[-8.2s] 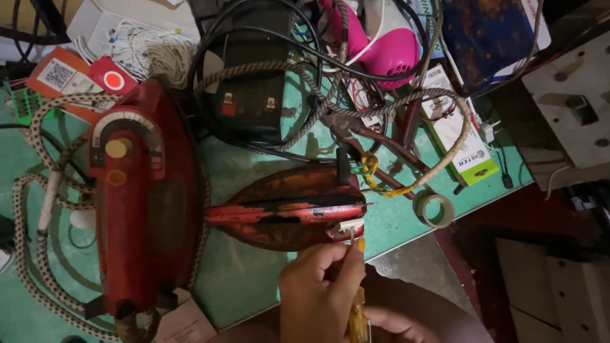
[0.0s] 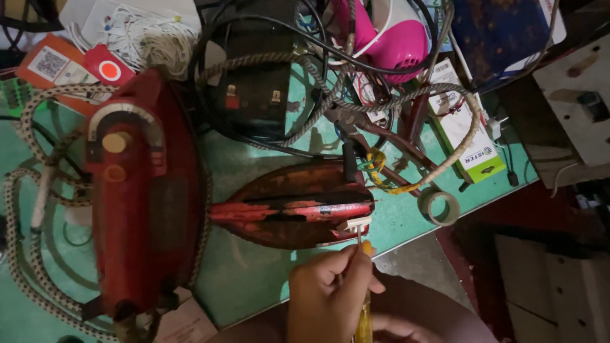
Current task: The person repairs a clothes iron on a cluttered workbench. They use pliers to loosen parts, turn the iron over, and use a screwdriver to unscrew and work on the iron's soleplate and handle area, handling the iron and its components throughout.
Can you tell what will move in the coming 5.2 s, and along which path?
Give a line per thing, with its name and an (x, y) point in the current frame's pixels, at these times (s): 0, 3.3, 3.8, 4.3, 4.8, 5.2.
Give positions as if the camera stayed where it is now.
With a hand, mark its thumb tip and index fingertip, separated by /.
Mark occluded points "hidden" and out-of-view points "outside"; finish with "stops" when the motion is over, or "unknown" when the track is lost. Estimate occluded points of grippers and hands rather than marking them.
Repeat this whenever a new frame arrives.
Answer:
yellow-handled screwdriver: (364, 297) hidden hidden (508, 240) (397, 251) (396, 250)
left hand: (367, 251)/(383, 258) (341, 267)/(319, 231) (325, 237)/(311, 197) (317, 225)/(296, 182) stops

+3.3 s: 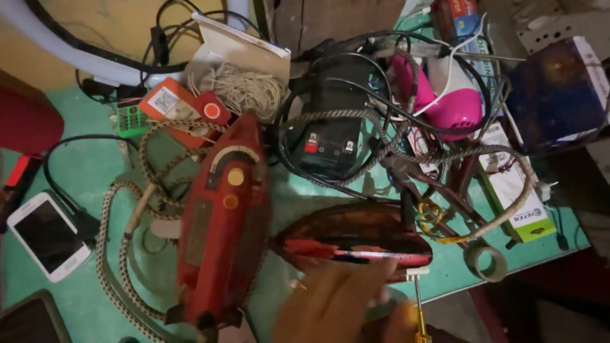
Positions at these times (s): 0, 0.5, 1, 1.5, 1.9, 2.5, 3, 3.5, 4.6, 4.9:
yellow-handled screwdriver: hidden hidden (565, 304) (444, 296) (442, 295) (431, 282) (436, 283) (432, 288) (445, 307) (435, 282)
small rusty red iron: (353, 243) (364, 243) (358, 240) (365, 240) (365, 240) (363, 239) (362, 240) (363, 239) (363, 238) (361, 233)
left hand: (408, 302)/(389, 266) (380, 271)/(370, 231) (376, 259)/(361, 217) (378, 263)/(364, 220) (378, 260)/(363, 221) (375, 265)/(360, 221) (374, 264)/(359, 223) (376, 266)/(359, 223) (369, 266)/(366, 222) (412, 277)/(427, 252)

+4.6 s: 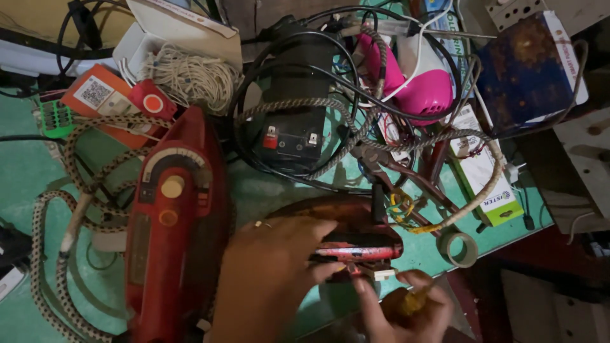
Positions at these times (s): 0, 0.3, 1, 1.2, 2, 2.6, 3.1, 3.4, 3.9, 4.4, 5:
yellow-handled screwdriver: (415, 300) (403, 276) (415, 317) (417, 318) (415, 323) (403, 303) (423, 312) (438, 217) (427, 201) (419, 193) (415, 189)
small rusty red iron: (326, 242) (321, 239) (326, 244) (326, 244) (326, 243) (318, 241) (305, 247) (328, 246) (326, 248) (330, 244) (332, 247)
braided power cord with taped end: (499, 165) (499, 165) (499, 165) (499, 165) (499, 165) (499, 165) (499, 165) (499, 165) (512, 166) (510, 156) (509, 154)
left hand: (334, 271)/(327, 224) (378, 282)/(392, 254) (356, 282)/(352, 229) (357, 281)/(351, 229) (355, 282)/(350, 228) outside/(352, 308) (374, 309)/(335, 267) (366, 248)/(354, 235) (380, 218)/(368, 207) (381, 224)/(373, 209) (401, 219)/(375, 208)
right hand: (365, 282)/(414, 279) (349, 275)/(393, 263) (373, 293)/(394, 285) (367, 294)/(381, 286) (373, 303)/(388, 294) (351, 282)/(385, 277) (398, 300)/(397, 292) (426, 225)/(403, 230) (414, 207)/(388, 197) (401, 198)/(377, 199) (395, 201)/(380, 194)

